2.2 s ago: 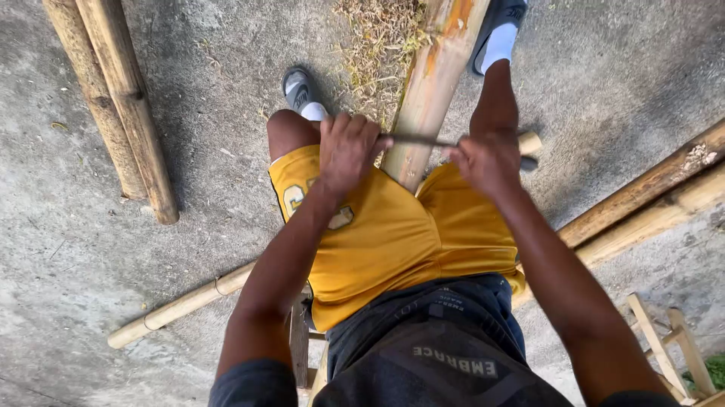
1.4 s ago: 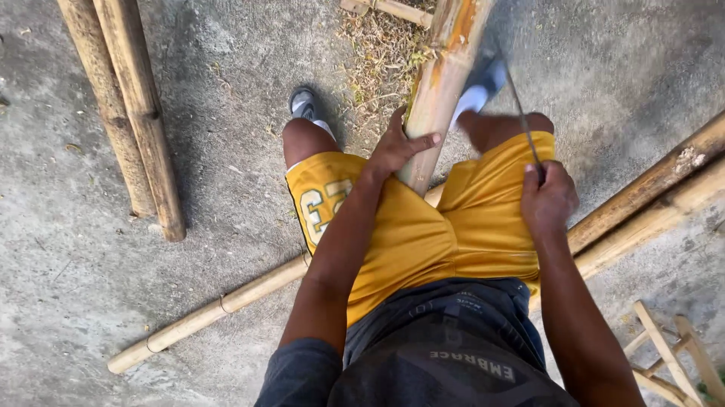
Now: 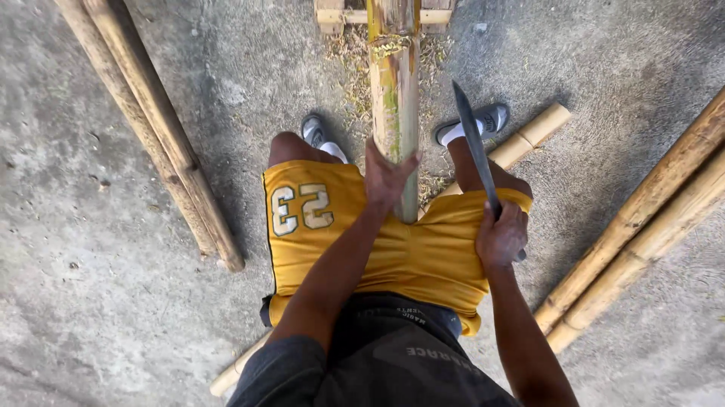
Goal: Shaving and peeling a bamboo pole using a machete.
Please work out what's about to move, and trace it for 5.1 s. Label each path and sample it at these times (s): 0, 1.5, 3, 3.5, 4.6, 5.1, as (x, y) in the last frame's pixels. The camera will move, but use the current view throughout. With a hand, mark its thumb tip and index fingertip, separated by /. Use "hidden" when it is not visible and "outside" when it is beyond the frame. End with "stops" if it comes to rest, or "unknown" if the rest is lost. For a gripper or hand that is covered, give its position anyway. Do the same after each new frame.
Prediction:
machete: (480, 161) (430, 147) (425, 150) (431, 161) (421, 172) (418, 133)
thick partly peeled bamboo pole: (394, 90) (416, 131) stops
left hand: (422, 153)/(369, 136) (379, 142)/(370, 146) (376, 147)/(369, 150) (381, 153)/(370, 158) (369, 171)/(363, 172) (365, 125)/(353, 134)
right hand: (485, 203)/(499, 206) (455, 137)/(466, 146) (454, 147)/(458, 146) (476, 151)/(486, 150) (471, 166)/(473, 164) (465, 133)/(475, 131)

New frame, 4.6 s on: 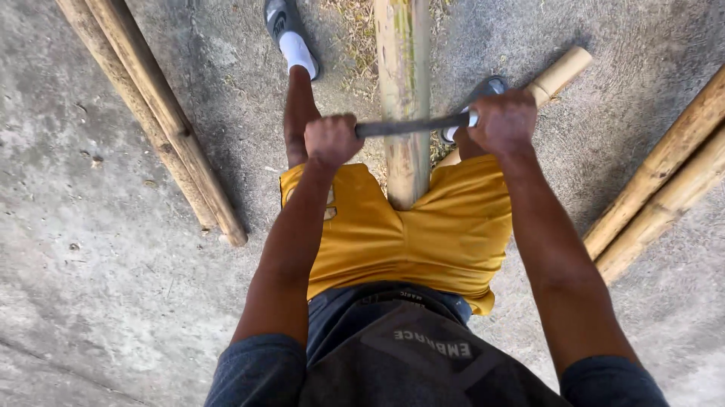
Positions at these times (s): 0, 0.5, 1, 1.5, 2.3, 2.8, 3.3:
machete: (416, 125) (412, 81) outside (420, 161) (410, 36) (419, 132) (428, 13)
left hand: (356, 128)/(350, 130) (350, 75)/(337, 87) (336, 1)/(332, 1) (362, 151)/(351, 160) (342, 43)/(332, 57) (357, 117)/(349, 126) (351, 10)/(344, 10)
right hand: (472, 115)/(474, 112) (466, 77)/(478, 74) (489, 8)/outside (476, 144)/(485, 145) (487, 41)/(489, 43) (471, 124)/(480, 128) (488, 36)/(503, 27)

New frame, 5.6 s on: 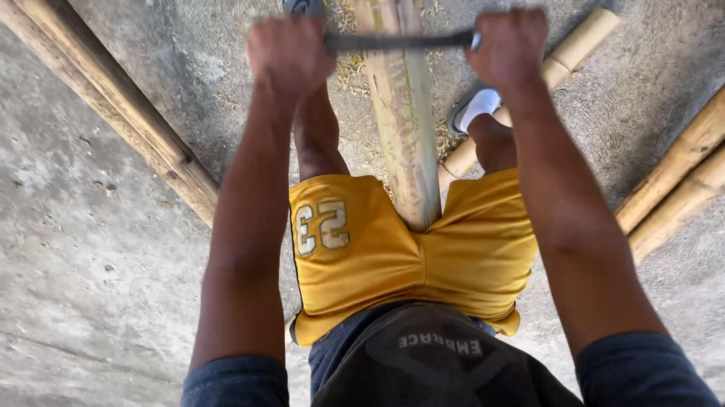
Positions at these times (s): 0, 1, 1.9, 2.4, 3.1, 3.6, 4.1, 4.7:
machete: (402, 43) (405, 30) (409, 99) (411, 137) (414, 76) (430, 163) (429, 167) (427, 171)

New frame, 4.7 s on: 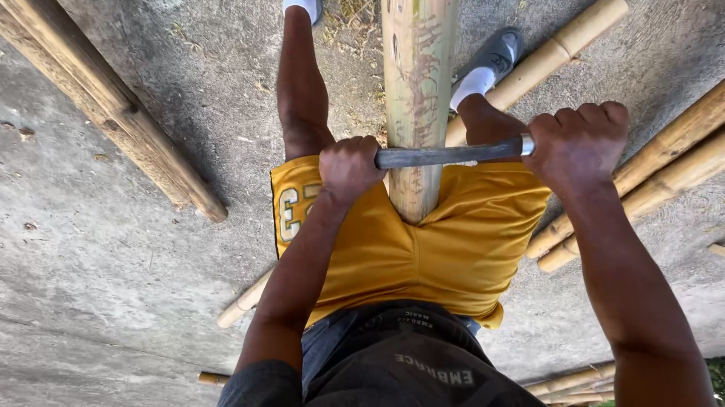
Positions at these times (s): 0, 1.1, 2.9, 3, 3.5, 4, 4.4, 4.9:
machete: (453, 155) outside hidden hidden (427, 173) (431, 91) (429, 113) (428, 108)
left hand: (388, 149)/(368, 155) outside/(354, 14) unknown
right hand: (539, 134)/(549, 143) (569, 51)/(572, 71) unknown

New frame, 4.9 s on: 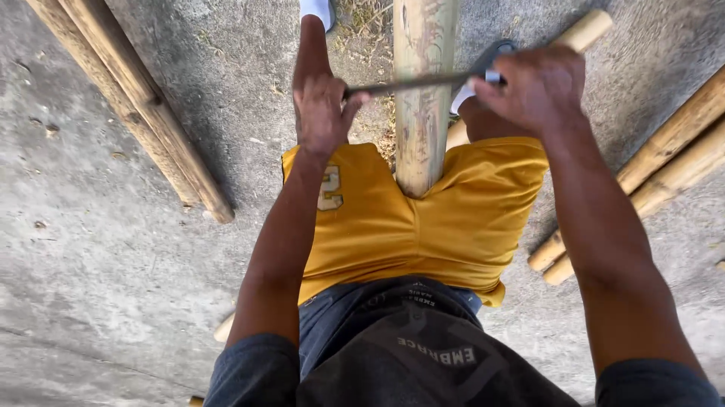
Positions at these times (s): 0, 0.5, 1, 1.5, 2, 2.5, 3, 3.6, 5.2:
machete: (421, 81) (421, 134) (442, 14) (432, 22) (430, 160) (431, 93) (433, 13) (425, 163) hidden
left hand: (367, 92)/(344, 91) (374, 148)/(351, 146) (375, 20)/(350, 15) (371, 48)/(339, 44) (383, 162)/(359, 158) unknown
right hand: (476, 81)/(510, 82) (471, 139)/(490, 134) (502, 25)/(528, 19) (497, 44)/(519, 31) (472, 163)/(495, 159) unknown

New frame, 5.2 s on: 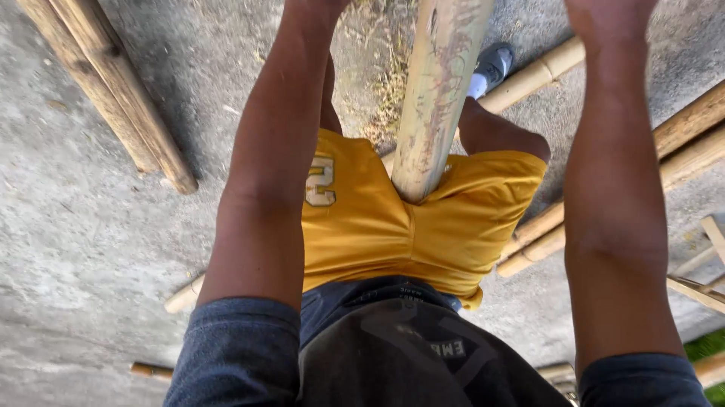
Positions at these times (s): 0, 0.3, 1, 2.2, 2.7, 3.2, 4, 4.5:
machete: hidden hidden (443, 59) (434, 96) (450, 34) outside (440, 88) hidden

